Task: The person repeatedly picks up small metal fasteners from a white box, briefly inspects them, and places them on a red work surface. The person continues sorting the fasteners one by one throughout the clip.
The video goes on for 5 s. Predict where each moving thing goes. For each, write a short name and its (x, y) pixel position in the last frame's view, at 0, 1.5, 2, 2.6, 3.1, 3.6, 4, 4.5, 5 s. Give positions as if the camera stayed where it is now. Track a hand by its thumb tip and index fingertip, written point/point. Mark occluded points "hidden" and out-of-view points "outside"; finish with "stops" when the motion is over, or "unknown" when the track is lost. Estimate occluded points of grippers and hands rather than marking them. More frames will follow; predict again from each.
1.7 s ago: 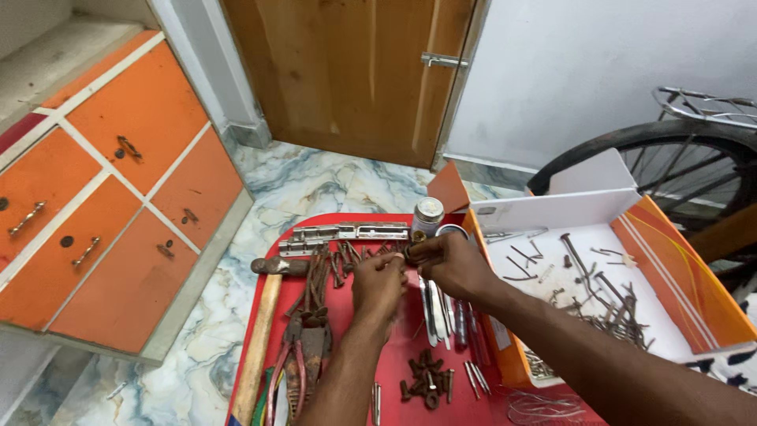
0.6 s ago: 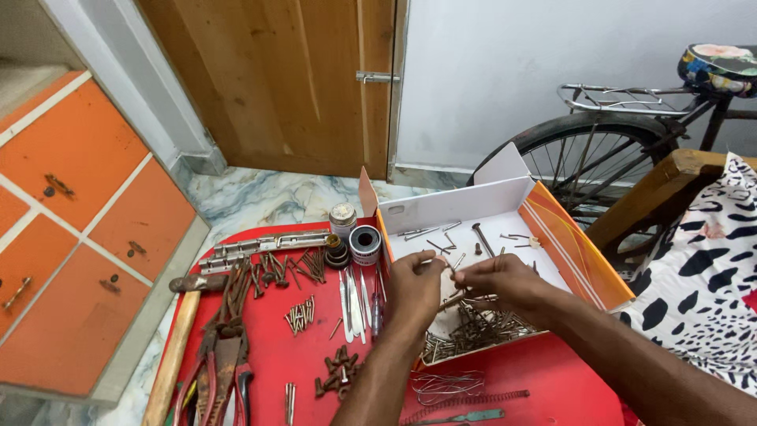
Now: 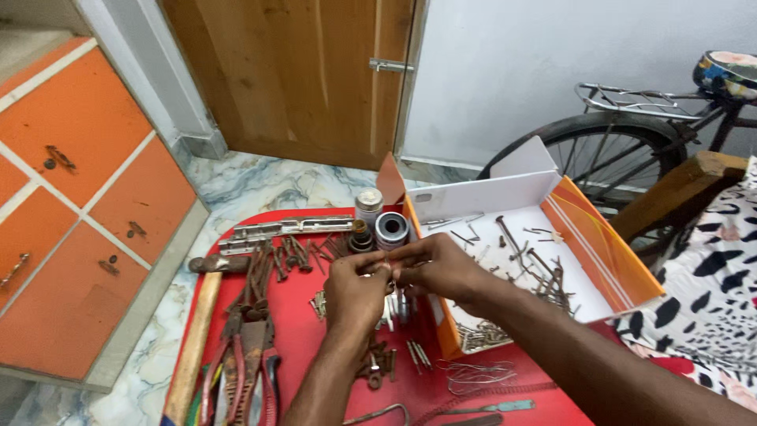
small metal screw: hidden hidden (484, 251) (334, 297) hidden hidden hidden hidden hidden
long metal screw: hidden hidden hidden hidden hidden hidden hidden (467, 293) (422, 265)
left hand: (389, 264)/(386, 255) (497, 262)/(467, 260) (484, 255)/(483, 249) (332, 297)/(331, 295) (382, 273)/(375, 265) (476, 271)/(472, 261) (458, 270)/(453, 260) (450, 268)/(449, 259) (411, 259)/(417, 254)
right hand: (397, 277)/(385, 263) (468, 319)/(469, 306) (503, 258)/(495, 238) (352, 315)/(344, 305) (417, 272)/(403, 261) (466, 326)/(463, 312) (491, 303)/(492, 297) (478, 294)/(476, 287) (432, 271)/(426, 259)

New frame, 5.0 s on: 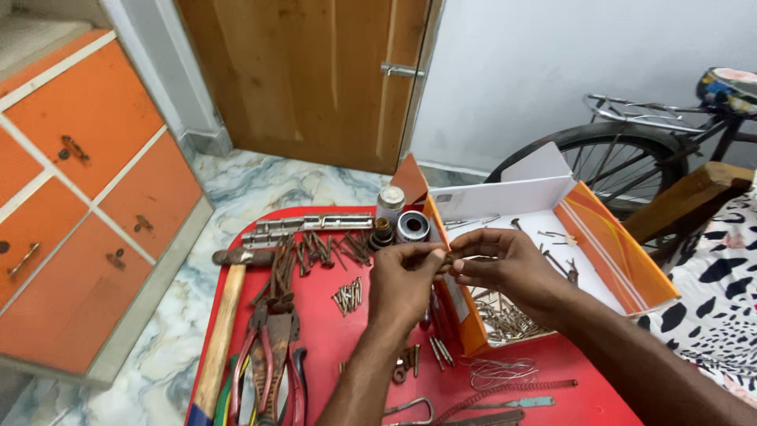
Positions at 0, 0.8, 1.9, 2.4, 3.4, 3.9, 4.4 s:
long metal screw: (448, 258) (411, 324) hidden hidden hidden hidden hidden
thin bent nail: hidden hidden hidden (405, 254) (473, 253) (484, 260) hidden
small thin screw: hidden hidden hidden hidden hidden (486, 281) (463, 258)
left hand: (439, 252)/(442, 247) (401, 319)/(405, 310) (449, 265)/(447, 253) (406, 254)/(407, 245) (460, 255)/(459, 249) (486, 284)/(484, 278) (463, 267)/(457, 260)
right hand: (460, 263)/(451, 253) (425, 340)/(417, 331) (491, 288)/(499, 286) (423, 254)/(412, 254) (487, 262)/(483, 257) (491, 284)/(502, 282) (474, 269)/(463, 265)

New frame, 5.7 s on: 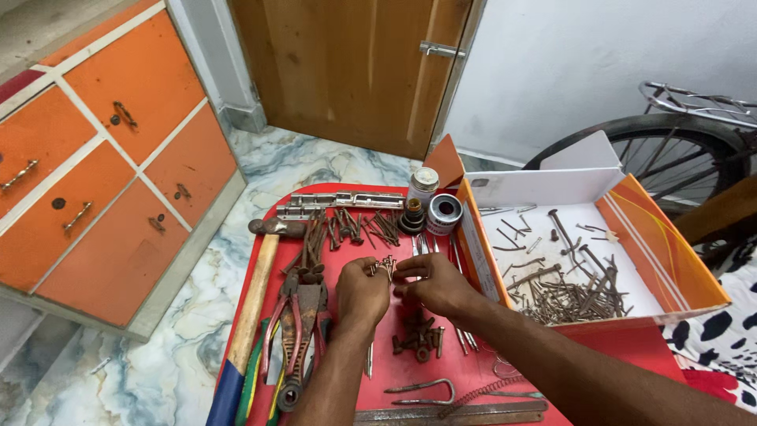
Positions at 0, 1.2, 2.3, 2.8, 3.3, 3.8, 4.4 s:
long silver screw: hidden hidden (471, 312) (477, 338) hidden hidden hidden
left hand: (382, 271)/(371, 264) (563, 242)/(545, 229) (467, 312)/(467, 310) (477, 334)/(467, 348) (540, 251)/(532, 237) (537, 247)/(528, 236) (480, 246)/(475, 241)
right hand: (406, 293)/(396, 271) (544, 271)/(542, 263) (480, 336)/(462, 303) (494, 345)/(469, 309) (550, 274)/(535, 261) (562, 263)/(557, 260) (487, 243)/(477, 235)

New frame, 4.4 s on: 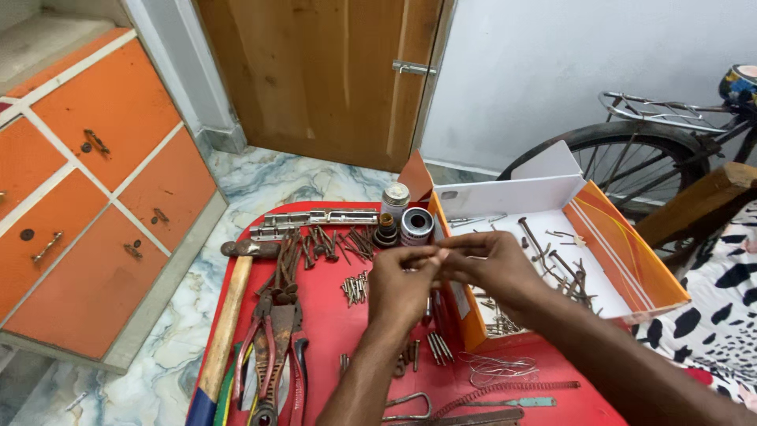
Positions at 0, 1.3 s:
left hand: (437, 257)/(434, 252) (486, 253)/(486, 244)
right hand: (444, 254)/(436, 246) (533, 308)/(546, 307)

